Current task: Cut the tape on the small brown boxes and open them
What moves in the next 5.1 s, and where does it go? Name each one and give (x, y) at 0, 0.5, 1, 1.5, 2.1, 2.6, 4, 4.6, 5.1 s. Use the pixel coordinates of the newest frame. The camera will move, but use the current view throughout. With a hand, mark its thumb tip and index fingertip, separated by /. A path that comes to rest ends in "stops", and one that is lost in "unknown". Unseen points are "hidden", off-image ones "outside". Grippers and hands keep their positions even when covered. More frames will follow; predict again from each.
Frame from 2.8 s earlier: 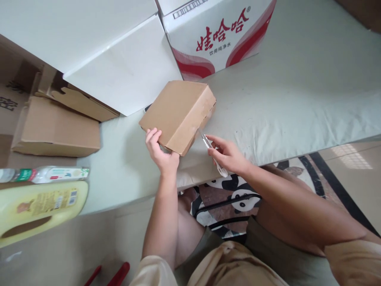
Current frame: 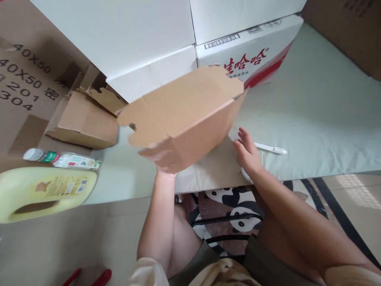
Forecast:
small brown cardboard box: (183, 118) (206, 126) (210, 133) (207, 143) (200, 150) (194, 130) (309, 43) stops
left hand: (162, 140)/(175, 138) (167, 140)/(172, 140) (180, 139)/(178, 150) (171, 138)/(181, 142) (179, 145)/(174, 138) (167, 138)/(168, 137) (148, 150)/(155, 152) (120, 156)/(126, 161) (121, 155)/(125, 159)
right hand: (234, 140)/(237, 128) (240, 142)/(235, 130) (234, 139)/(235, 130) (248, 138)/(243, 143) (230, 143)/(231, 145) (236, 146)/(232, 149) (244, 129)/(246, 137) (125, 121)/(124, 119) (111, 110)/(112, 110)

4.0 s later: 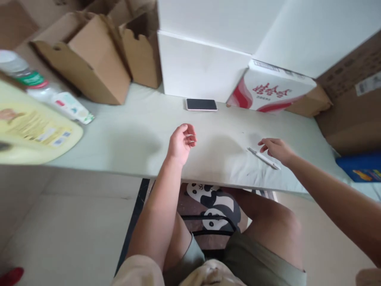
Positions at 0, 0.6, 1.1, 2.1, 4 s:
small brown cardboard box: (142, 52) (142, 52) (139, 53) (236, 141) (236, 130)
left hand: (188, 124)/(191, 129) (151, 118)/(155, 126) (152, 117)/(156, 124) (209, 119)/(212, 123) (209, 126)/(205, 115)
right hand: (260, 140)/(258, 146) (155, 85)/(154, 82) (138, 64)/(139, 65) (253, 149)/(262, 137) (254, 157)/(269, 135)

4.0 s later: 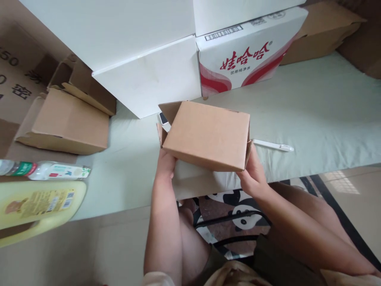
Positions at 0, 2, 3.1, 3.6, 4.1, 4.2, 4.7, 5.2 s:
small brown cardboard box: (205, 137) (200, 140) (201, 140) (190, 136) (192, 133) (193, 130) (215, 130) (195, 151)
left hand: (181, 140)/(174, 129) (180, 135)/(172, 131) (180, 137)/(172, 130) (173, 134)/(177, 131) (177, 135)/(181, 130) (172, 135)/(181, 132) (191, 141)/(197, 147) (167, 138)/(163, 125)
right hand: (233, 165)/(241, 133) (231, 161)/(230, 141) (229, 162)/(228, 143) (226, 168)/(227, 142) (225, 168)/(229, 144) (221, 169)/(227, 145) (236, 160)/(232, 137) (224, 183)/(211, 164)

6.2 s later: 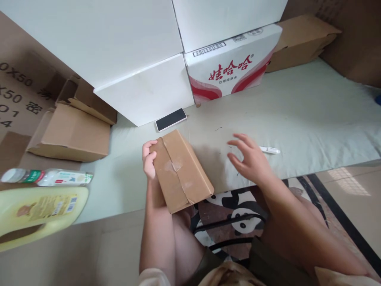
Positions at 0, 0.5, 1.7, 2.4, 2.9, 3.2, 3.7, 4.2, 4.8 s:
white utility knife: (263, 149) (246, 145) (272, 139) (266, 171) (262, 179) (262, 179) (259, 178) stops
small brown cardboard box: (180, 170) (180, 170) (189, 159) stops
right hand: (229, 154)/(226, 147) (243, 149)/(236, 142) (254, 132)/(250, 132) (232, 158)/(231, 158) (225, 164)/(227, 168) stops

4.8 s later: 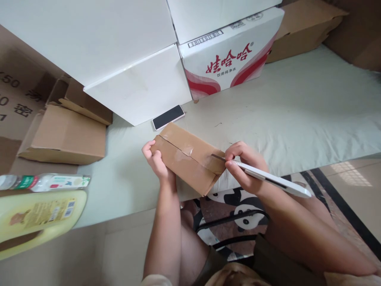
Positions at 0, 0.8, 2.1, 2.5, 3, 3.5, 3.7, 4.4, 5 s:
white utility knife: (264, 176) (263, 174) (260, 172) (263, 174) (263, 172) (281, 152) (273, 132) (230, 146) (232, 147)
right hand: (225, 161)/(228, 166) (226, 160)/(228, 164) (227, 160)/(228, 164) (228, 160)/(228, 164) (227, 160)/(229, 165) (268, 138)/(261, 148) (248, 143)/(253, 141) (232, 152)/(231, 147) (221, 155)/(219, 164)

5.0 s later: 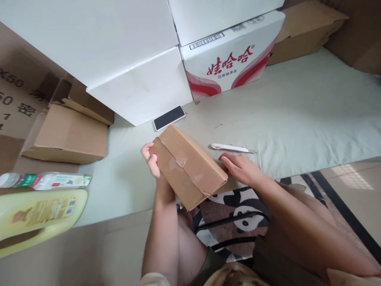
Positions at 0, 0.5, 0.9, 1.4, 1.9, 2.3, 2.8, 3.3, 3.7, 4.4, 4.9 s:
small brown cardboard box: (188, 166) (186, 166) (187, 166) (193, 166) (193, 168) (194, 168) (195, 169) (195, 169) (194, 169) (195, 158) (204, 134)
left hand: (154, 154)/(152, 147) (152, 153)/(150, 146) (154, 152)/(151, 145) (156, 152)/(155, 145) (158, 150)/(156, 144) (159, 151)/(158, 143) (159, 150)/(158, 143) (160, 151)/(158, 143) (159, 151)/(158, 144) (155, 146)/(156, 141) (174, 145)/(177, 137)
right hand: (221, 157)/(219, 165) (217, 159)/(213, 163) (217, 161)/(213, 163) (218, 161)/(215, 166) (218, 162)/(216, 168) (219, 162)/(218, 170) (218, 163)/(218, 170) (218, 162)/(218, 170) (218, 163)/(217, 170) (220, 178)/(217, 143) (220, 161)/(228, 135)

